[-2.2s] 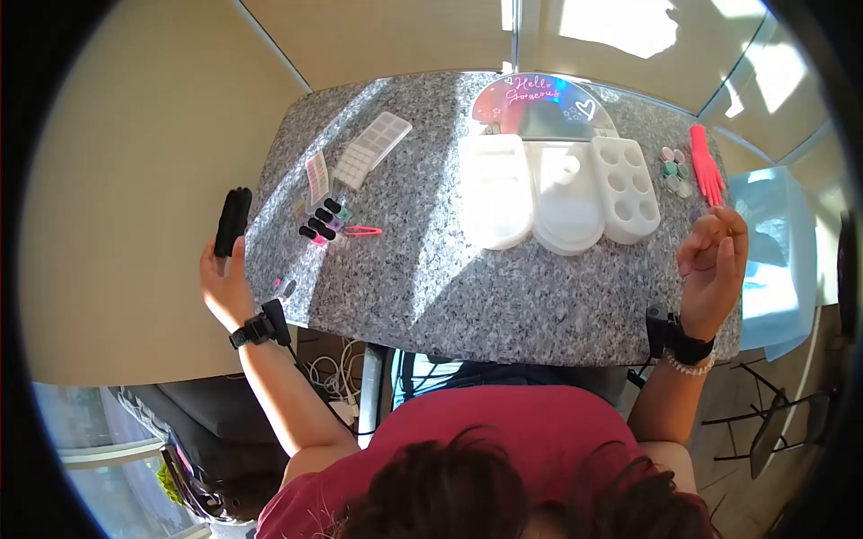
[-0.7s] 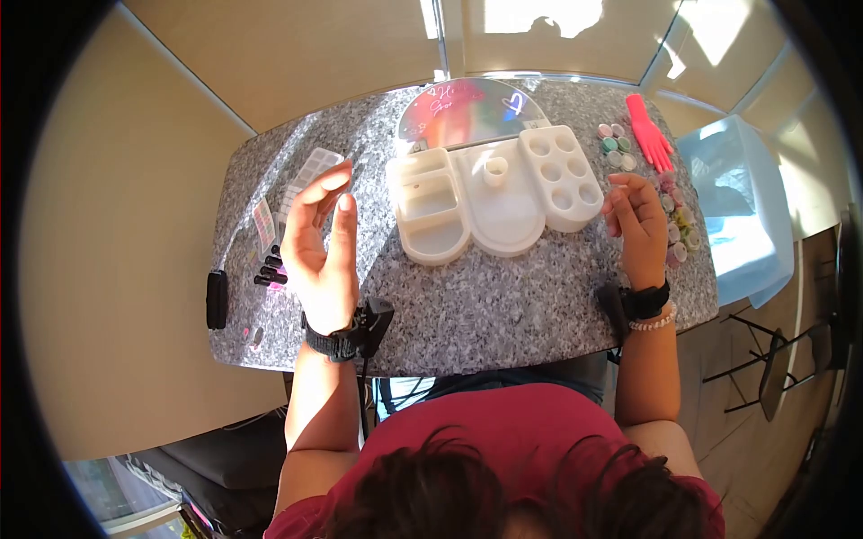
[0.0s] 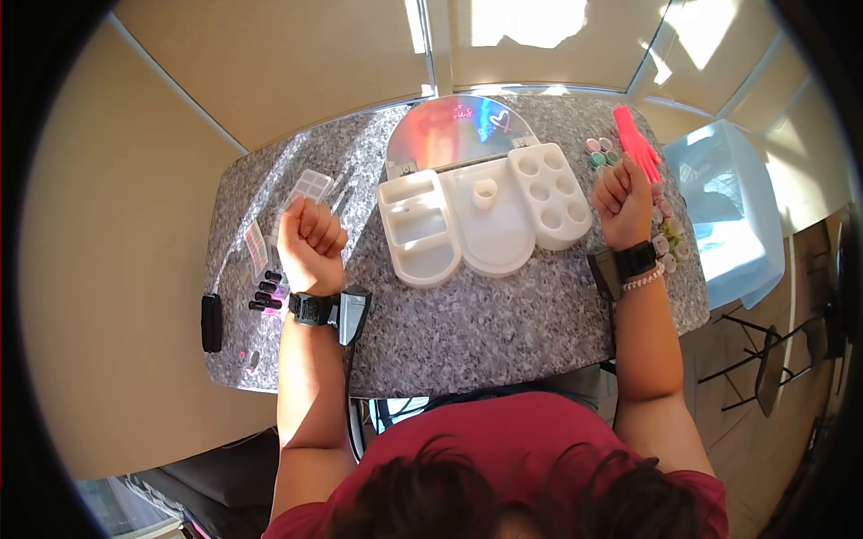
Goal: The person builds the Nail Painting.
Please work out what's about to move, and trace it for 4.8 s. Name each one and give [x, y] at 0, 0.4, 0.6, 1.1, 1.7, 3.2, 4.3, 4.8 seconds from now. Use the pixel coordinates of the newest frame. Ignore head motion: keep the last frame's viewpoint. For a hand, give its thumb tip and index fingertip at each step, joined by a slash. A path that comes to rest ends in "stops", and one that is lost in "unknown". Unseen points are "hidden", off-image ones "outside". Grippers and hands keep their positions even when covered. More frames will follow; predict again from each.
holographic Hello Gorgeous sign: [458, 131] [458, 131] [458, 131] [458, 131] [458, 131] [464, 102] [471, 139] [473, 139]
left hand: [296, 191]/[303, 230] [329, 192]/[328, 231] [333, 192]/[334, 230] [342, 190]/[346, 224] [343, 189]/[358, 201] [374, 144]/[368, 126] [386, 180]/[385, 166] [378, 175]/[368, 157]

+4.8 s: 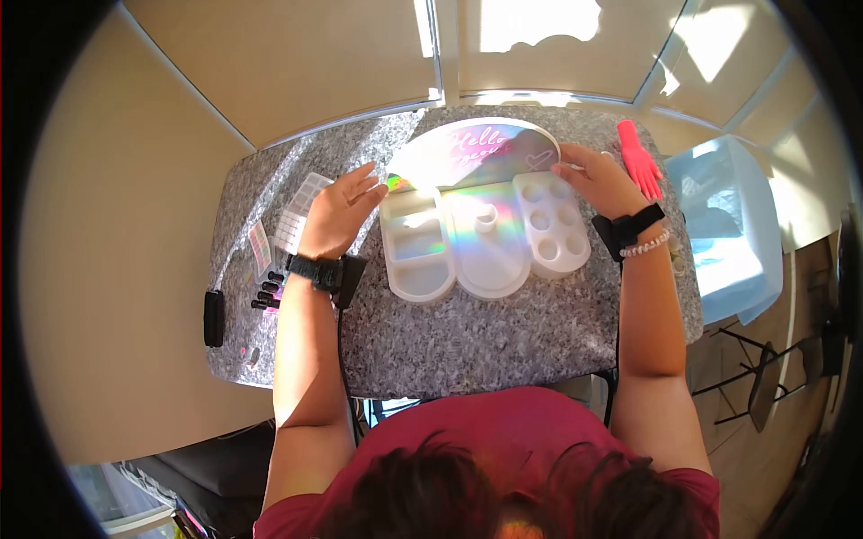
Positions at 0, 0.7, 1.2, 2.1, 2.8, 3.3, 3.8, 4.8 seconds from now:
white organizer tray: [487, 237] [487, 237] [487, 237] [487, 237] [490, 213] [491, 217] [496, 223] [496, 223]
pink glitter jar: [594, 159] [594, 159] [594, 159] [564, 148] [526, 169] stops
purple glitter jar: [607, 159] [607, 159] [607, 159] hidden hidden [568, 151] [551, 162] [551, 163]
left hand: [381, 184]/[371, 165] [352, 188]/[367, 183] [346, 189]/[359, 214] [389, 210]/[383, 179] [396, 210]/[390, 186] [395, 217]/[392, 192] stops
right hand: [557, 165]/[554, 157] [575, 160]/[562, 158] [577, 165]/[572, 161] [567, 153]/[570, 144] [575, 140]/[572, 133] [576, 152]/[576, 141] [554, 162]/[550, 151] [586, 167]/[587, 141]

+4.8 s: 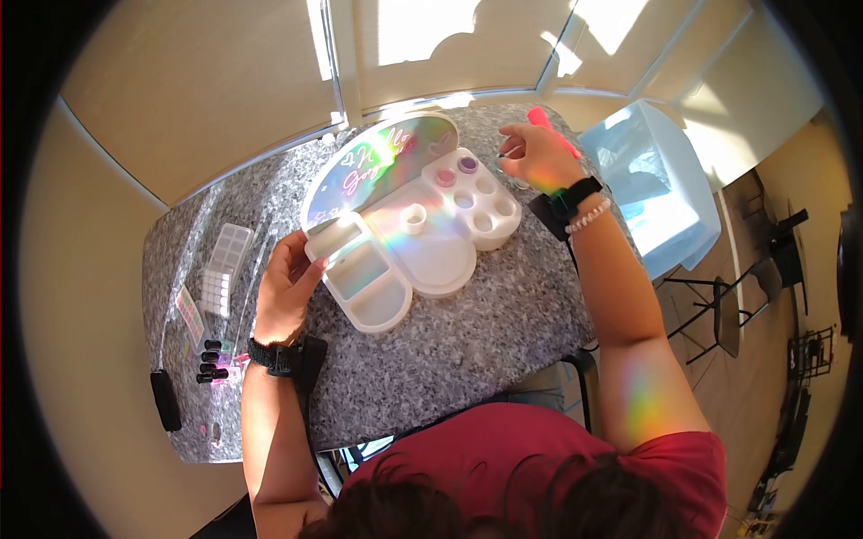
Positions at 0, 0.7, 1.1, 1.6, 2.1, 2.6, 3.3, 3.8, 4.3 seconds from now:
teal glitter jar: [510, 152] [466, 203] stops
green glitter jar: hidden hidden [527, 156] [486, 181] stops
silver glitter jar: hidden hidden hidden hidden [521, 178] [483, 215] [474, 244] stops
white glitter jar: hidden hidden hidden hidden hidden hidden [535, 178] [507, 206] [507, 207]
right hand: [502, 161]/[499, 135] [479, 176]/[474, 157] [525, 158]/[522, 144] [489, 190]/[483, 173] [529, 181]/[521, 165] [490, 218]/[489, 209] [533, 172]/[535, 165] [510, 210]/[504, 196] [506, 214]/[501, 198]

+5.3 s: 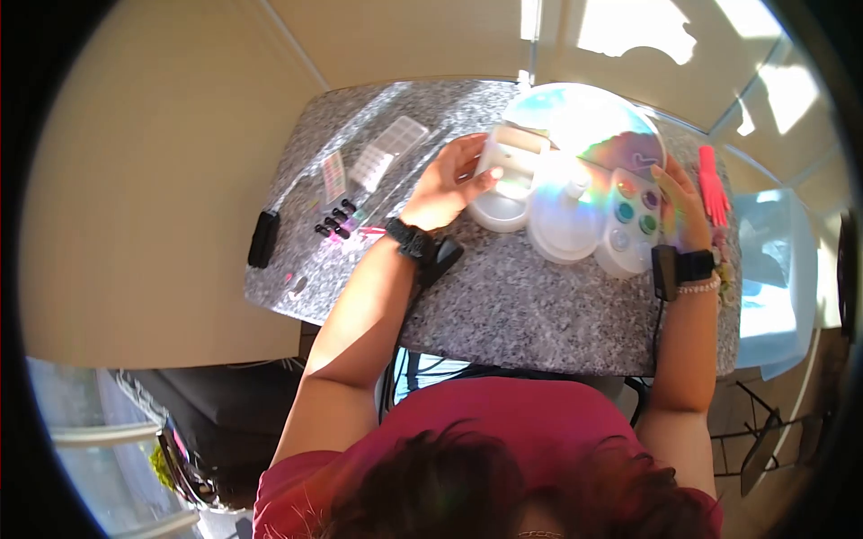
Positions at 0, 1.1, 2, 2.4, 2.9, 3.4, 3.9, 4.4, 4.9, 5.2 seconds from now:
hot pink nail polish bottle: [328, 233] [310, 230] [484, 191] stops
pink nail polish bottle: [336, 225] [336, 225] [336, 225] [339, 221] [342, 217] [381, 169] [498, 193] stops
purple nail polish bottle: [345, 218] [345, 218] [345, 218] [345, 218] [345, 218] [345, 218] [345, 218] [346, 218] [346, 217] [350, 186]
left hand: [498, 168]/[485, 134] [302, 228]/[295, 221] [485, 194]/[480, 176] [420, 185]/[404, 156] [329, 221]/[322, 211] [377, 178]/[362, 165] [498, 194]/[501, 183] [393, 184]/[367, 165] [343, 212]/[333, 205] [339, 183]/[331, 178]
right hand: [656, 168]/[645, 143] [643, 249]/[654, 210] [643, 253]/[638, 219] [642, 253]/[636, 219] [643, 250]/[636, 217] [644, 250]/[638, 219] [644, 253]/[639, 221] [644, 251]/[637, 219] [642, 249]/[646, 224] [642, 248]/[644, 225]

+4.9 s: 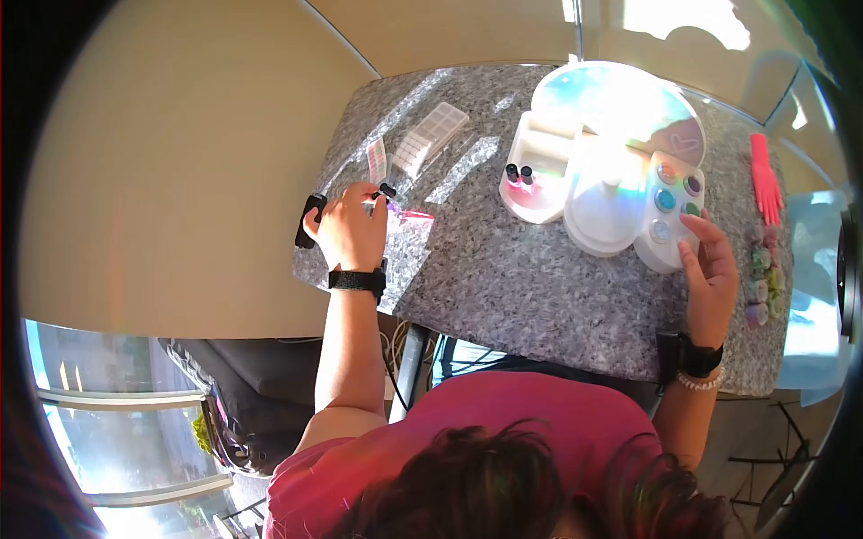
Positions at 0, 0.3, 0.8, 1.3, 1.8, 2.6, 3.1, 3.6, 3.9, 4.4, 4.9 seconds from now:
purple nail polish bottle: [384, 202] [377, 173] [539, 176] stops
mint green nail polish bottle: [391, 194] [391, 194] [391, 194] [393, 193] [394, 191] [552, 177] [554, 183] stops
left hand: [380, 197]/[371, 190] [366, 171]/[358, 166] [544, 173]/[541, 163] [516, 188]/[504, 144] [399, 191]/[382, 178] [553, 182]/[555, 166] [551, 186]/[558, 171] [536, 190]/[558, 155] [529, 187]/[552, 154] [529, 190]/[550, 152] [538, 194]/[554, 156]

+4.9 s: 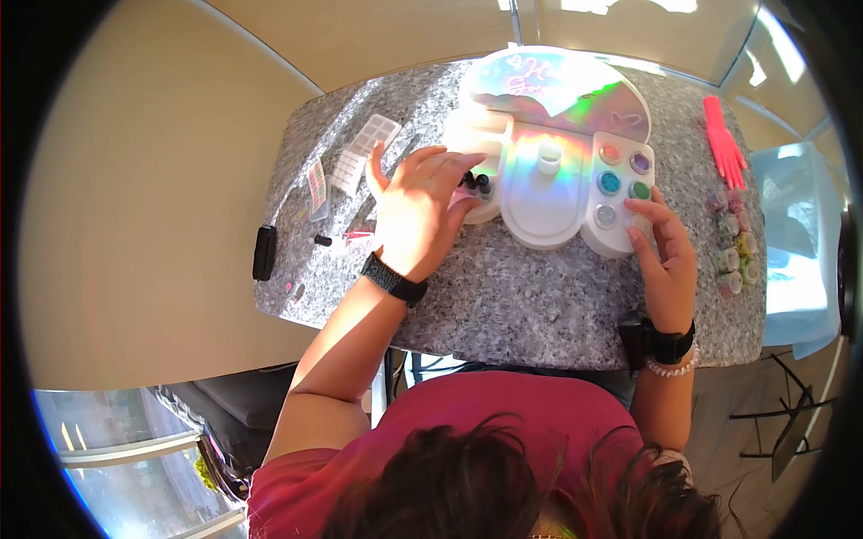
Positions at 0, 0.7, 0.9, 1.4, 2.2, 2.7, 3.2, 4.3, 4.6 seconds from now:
clear nail polish bottle: [329, 243] [321, 237] [384, 213] [443, 200] [423, 212] stops
pink tweezers: [359, 234] [359, 234] [359, 234] [360, 235] [361, 235] [446, 245] [480, 202] [504, 220] [504, 220]
clear box of nail tips: [365, 151] [365, 151] [365, 151] [365, 151] [365, 151] [365, 151] [365, 151] [368, 144] [387, 124]
left hand: [472, 199]/[481, 158] [331, 236]/[312, 232] [397, 218]/[386, 203] [451, 207]/[442, 189] [359, 227]/[348, 209] [441, 249]/[436, 241] [449, 226]/[411, 164] [376, 156]/[346, 117] [395, 144]/[361, 99]
right hand: [634, 230]/[630, 203] [633, 229]/[630, 202] [633, 228]/[630, 201] [633, 227]/[630, 201] [656, 225]/[662, 198] [503, 244]/[497, 221] [498, 203]/[502, 198] [623, 247]/[631, 227] [647, 248]/[654, 228]

